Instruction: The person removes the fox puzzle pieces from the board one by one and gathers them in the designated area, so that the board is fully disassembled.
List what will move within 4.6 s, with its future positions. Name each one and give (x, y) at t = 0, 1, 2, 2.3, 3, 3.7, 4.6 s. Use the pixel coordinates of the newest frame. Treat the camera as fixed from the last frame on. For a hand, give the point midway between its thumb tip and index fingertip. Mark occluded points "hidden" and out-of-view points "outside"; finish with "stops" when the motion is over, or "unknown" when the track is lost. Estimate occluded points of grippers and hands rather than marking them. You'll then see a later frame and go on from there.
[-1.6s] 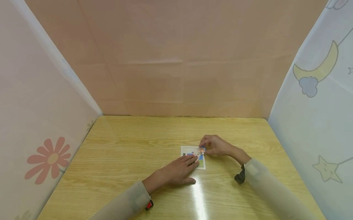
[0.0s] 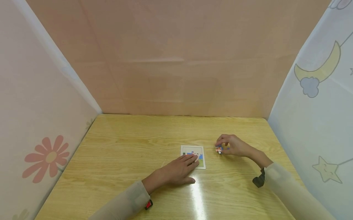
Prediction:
blue and orange fox-head puzzle piece: (219, 150) (233, 150) (241, 152) (243, 152) (243, 152) hidden (243, 152)
right hand: (222, 151) (237, 150) (245, 152) (247, 153) (246, 152) (225, 150) (199, 153)

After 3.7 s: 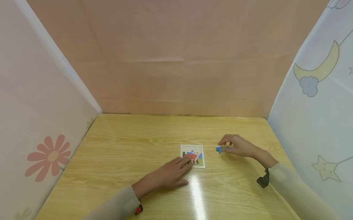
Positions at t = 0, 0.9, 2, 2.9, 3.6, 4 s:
right hand: (225, 149) (199, 152) (189, 158) stops

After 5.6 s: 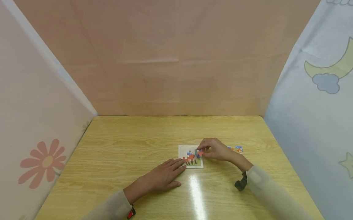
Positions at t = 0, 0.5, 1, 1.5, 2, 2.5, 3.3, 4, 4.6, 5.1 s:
dark green and orange puzzle piece: (199, 153) (208, 154) (214, 155) (217, 156) (220, 158) (219, 158) hidden hidden hidden hidden
right hand: (203, 154) (211, 155) (219, 156) (222, 158) (225, 160) (225, 159) (209, 154) (196, 154) stops

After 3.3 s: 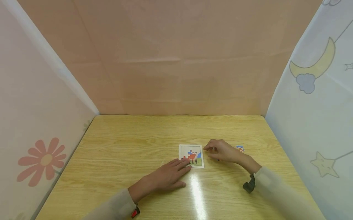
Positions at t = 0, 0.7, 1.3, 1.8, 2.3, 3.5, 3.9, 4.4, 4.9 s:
right hand: (210, 154) (196, 154) (194, 156) (194, 156) (194, 155) (194, 154) (194, 154) (195, 154) (199, 152)

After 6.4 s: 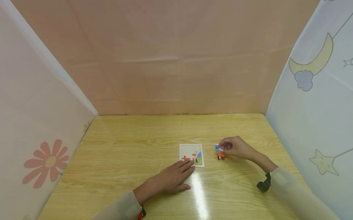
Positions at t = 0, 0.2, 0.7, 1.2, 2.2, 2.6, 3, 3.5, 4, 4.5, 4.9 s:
orange fox-body puzzle piece with blue tab: (220, 153) (223, 153) (230, 155) (232, 157) stops
right hand: (225, 152) (228, 153) (235, 154) (237, 156) (236, 155) (228, 153) (216, 151) (205, 152) (201, 154) stops

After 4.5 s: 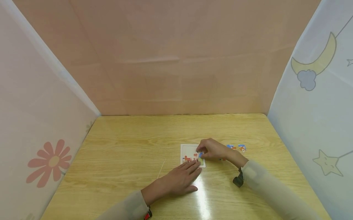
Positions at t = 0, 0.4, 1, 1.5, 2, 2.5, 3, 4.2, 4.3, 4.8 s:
blue, white and orange puzzle piece: (199, 155) (199, 154) (199, 154) (199, 155) (200, 154) (205, 152) (215, 153) (233, 154) (235, 154) (242, 155)
right hand: (202, 157) (202, 157) (202, 155) (202, 155) (203, 153) (209, 152) (219, 153) (238, 153) (240, 154) (247, 155)

